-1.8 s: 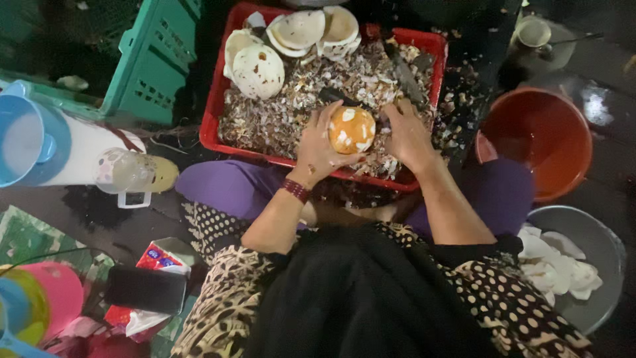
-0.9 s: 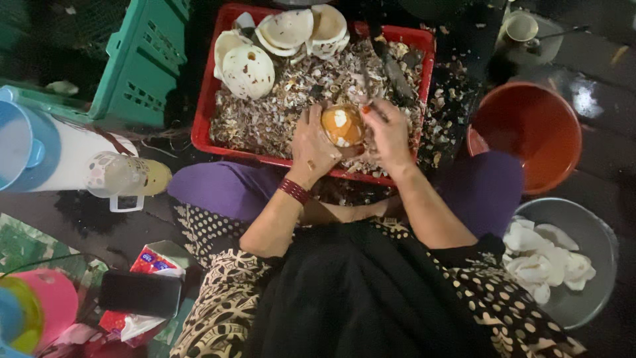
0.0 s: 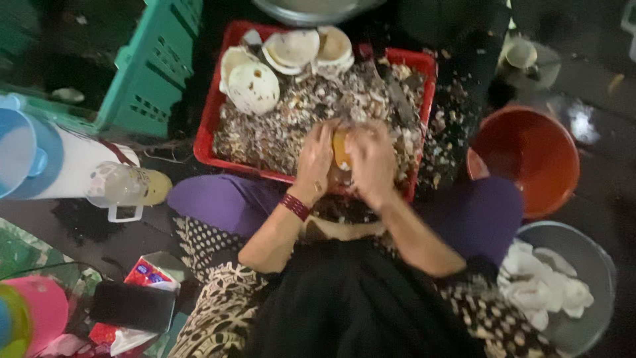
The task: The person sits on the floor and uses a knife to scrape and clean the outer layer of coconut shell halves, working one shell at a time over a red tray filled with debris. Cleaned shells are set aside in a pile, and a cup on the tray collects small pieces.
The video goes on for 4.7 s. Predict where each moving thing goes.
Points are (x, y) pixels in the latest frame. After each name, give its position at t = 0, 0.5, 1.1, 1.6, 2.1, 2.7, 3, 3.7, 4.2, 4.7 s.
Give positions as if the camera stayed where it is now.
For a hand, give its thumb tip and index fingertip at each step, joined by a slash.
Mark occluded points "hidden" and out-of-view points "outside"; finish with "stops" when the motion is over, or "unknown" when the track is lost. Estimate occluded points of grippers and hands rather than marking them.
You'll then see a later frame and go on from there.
coconut piece with brown skin: (342, 148) (344, 146) (339, 146) (340, 147) (339, 142) (351, 142) (346, 141) (344, 140) (346, 133) (344, 144)
broad knife with brown handle: (397, 96) (397, 96) (397, 96) (397, 96) (397, 96) (383, 67) (388, 69) (363, 138) (348, 149) (351, 130)
slim black peeler: (347, 117) (353, 112) (347, 122) (347, 121) (370, 116) (346, 108) stops
left hand: (335, 143)/(337, 118) (347, 161)/(339, 122) (350, 170)/(335, 127) (351, 166)/(330, 125) (357, 160)/(332, 122) (355, 165)/(344, 116) (357, 166)/(341, 119) (360, 170)/(331, 117) (344, 160)/(326, 125) (353, 169)/(331, 118)
right hand: (355, 132)/(355, 128) (359, 128)/(359, 126) (348, 131)/(347, 131) (353, 131)/(352, 130) (370, 119)/(374, 114) (389, 82)/(385, 58) (388, 100)/(402, 73) (362, 154)/(372, 119) (349, 158)/(367, 119) (357, 152)/(374, 134)

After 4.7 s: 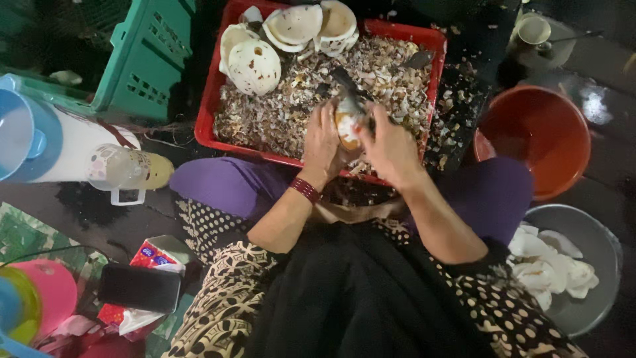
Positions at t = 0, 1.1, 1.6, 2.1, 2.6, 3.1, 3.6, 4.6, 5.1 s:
broad knife with brown handle: (356, 111) (365, 112) (354, 117) (355, 115) (381, 122) (383, 141) (357, 133) (385, 163) (386, 142)
left hand: (358, 155)/(335, 101) (359, 151)/(345, 98) (353, 149)/(338, 105) (357, 145)/(339, 101) (362, 138)/(344, 98) (359, 148)/(337, 99) (362, 153)/(345, 97) (358, 130)/(338, 99) (346, 147)/(329, 104)
right hand: (362, 137)/(379, 119) (359, 127)/(377, 112) (359, 135)/(375, 105) (357, 126)/(370, 106) (370, 107)/(368, 93) (375, 114)/(365, 116) (356, 140)/(367, 106) (369, 118)/(359, 118) (391, 103)/(364, 108)

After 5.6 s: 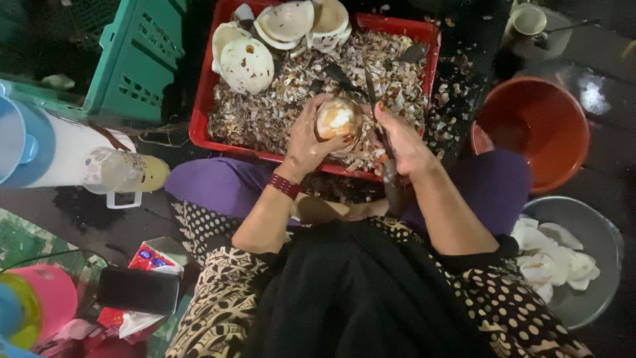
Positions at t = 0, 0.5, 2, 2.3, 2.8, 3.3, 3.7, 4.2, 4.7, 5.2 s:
broad knife with brown handle: (382, 134) (383, 152) (342, 134) (343, 128) (353, 114) (375, 137) (384, 145) (346, 134) (351, 114) (337, 124)
left hand: (345, 141)/(330, 99) (338, 128)/(330, 96) (356, 141)/(338, 96) (351, 149)/(338, 98) (348, 141)/(332, 97) (354, 151)/(324, 95) (349, 151)/(339, 96) (353, 152)/(339, 96) (351, 149)/(337, 98) (352, 142)/(337, 93)
right hand: (378, 105)/(360, 110) (365, 117)/(360, 108) (348, 141)/(363, 101) (350, 142)/(367, 112) (356, 132)/(367, 119) (370, 117)/(364, 110) (374, 110)/(367, 131) (345, 149)/(370, 104) (346, 128)/(362, 104) (344, 139)/(362, 101)

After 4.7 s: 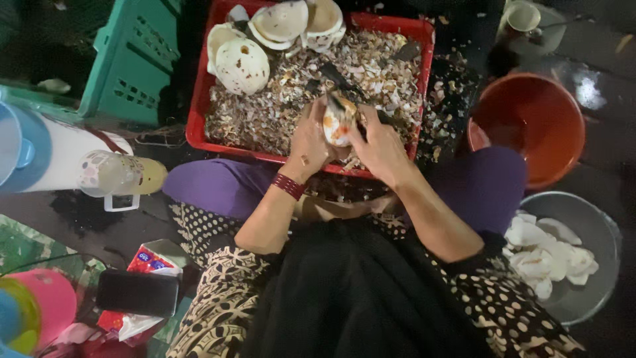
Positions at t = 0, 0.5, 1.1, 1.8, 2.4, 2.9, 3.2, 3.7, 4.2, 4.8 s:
broad knife with brown handle: (347, 113) (332, 124) (358, 111) (356, 104) (363, 108) (352, 107) (380, 166) (381, 166) (379, 136) (382, 155)
left hand: (348, 148)/(333, 97) (349, 141)/(332, 93) (347, 146)/(331, 91) (353, 147)/(324, 91) (353, 147)/(337, 95) (347, 142)/(333, 94) (321, 133)/(345, 88) (347, 133)/(323, 96) (342, 149)/(329, 90) (341, 146)/(329, 92)
right hand: (342, 127)/(358, 103) (340, 138)/(358, 100) (356, 120)/(359, 108) (354, 114)/(367, 106) (352, 102)/(368, 93) (357, 126)/(362, 116) (367, 113)/(351, 118) (363, 112)/(354, 118) (382, 96)/(362, 111) (371, 112)/(366, 114)

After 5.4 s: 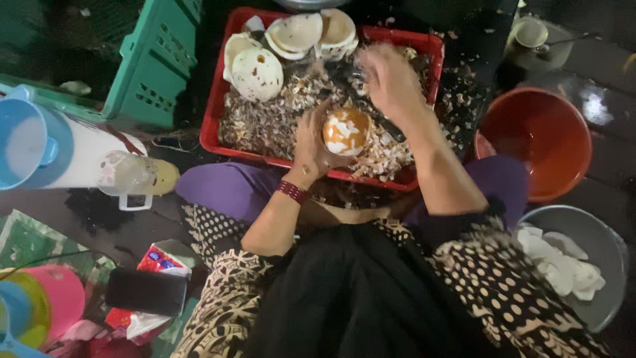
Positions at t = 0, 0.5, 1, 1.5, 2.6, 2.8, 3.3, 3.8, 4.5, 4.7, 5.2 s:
slim black peeler: (368, 107) (369, 106) (367, 99) (371, 88) (368, 89) (339, 108) (364, 98) (358, 97) (369, 86) (341, 106) (362, 85)
left hand: (351, 161)/(328, 102) (353, 157)/(334, 104) (360, 155)/(343, 108) (359, 153)/(341, 111) (358, 149)/(340, 108) (345, 141)/(346, 114) (359, 157)/(344, 110) (351, 139)/(343, 103) (358, 151)/(340, 108) (351, 137)/(347, 104) (348, 139)/(340, 107)
right hand: (367, 72)/(359, 57) (380, 129)/(385, 100) (369, 113)/(362, 112) (363, 118)/(356, 116) (358, 119)/(348, 124) (352, 129)/(355, 121) (358, 119)/(355, 121) (354, 122)/(352, 117) (366, 109)/(359, 107) (349, 127)/(349, 114) (356, 112)/(346, 117)

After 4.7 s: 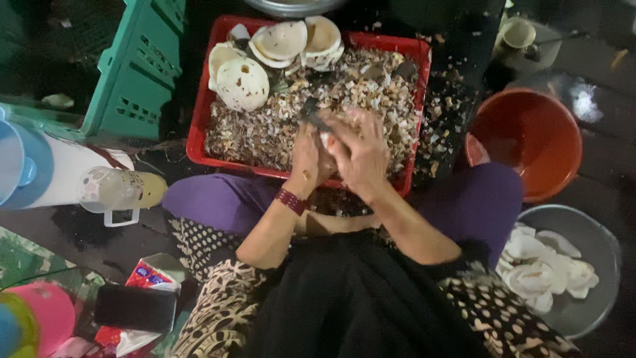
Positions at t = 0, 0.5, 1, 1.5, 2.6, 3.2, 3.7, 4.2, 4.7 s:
coconut piece with brown skin: (328, 142) (339, 137) (338, 135) (339, 132) (333, 135) (337, 139) (337, 129) (339, 138) (337, 136)
slim black peeler: (320, 123) (344, 103) (353, 100) (315, 136) (343, 108) (342, 111) (317, 134) (338, 113) (346, 112)
left hand: (342, 143)/(336, 111) (338, 146)/(328, 114) (348, 165)/(325, 111) (341, 143)/(335, 105) (347, 158)/(324, 111) (349, 162)/(324, 112) (346, 159)/(327, 112) (338, 154)/(330, 113) (346, 155)/(331, 115)
right hand: (338, 134)/(339, 120) (346, 118)/(336, 123) (359, 113)/(349, 116) (332, 143)/(334, 127) (339, 116)/(337, 119) (354, 131)/(352, 125) (331, 144)/(334, 129) (350, 127)/(347, 126) (349, 122)/(350, 114)

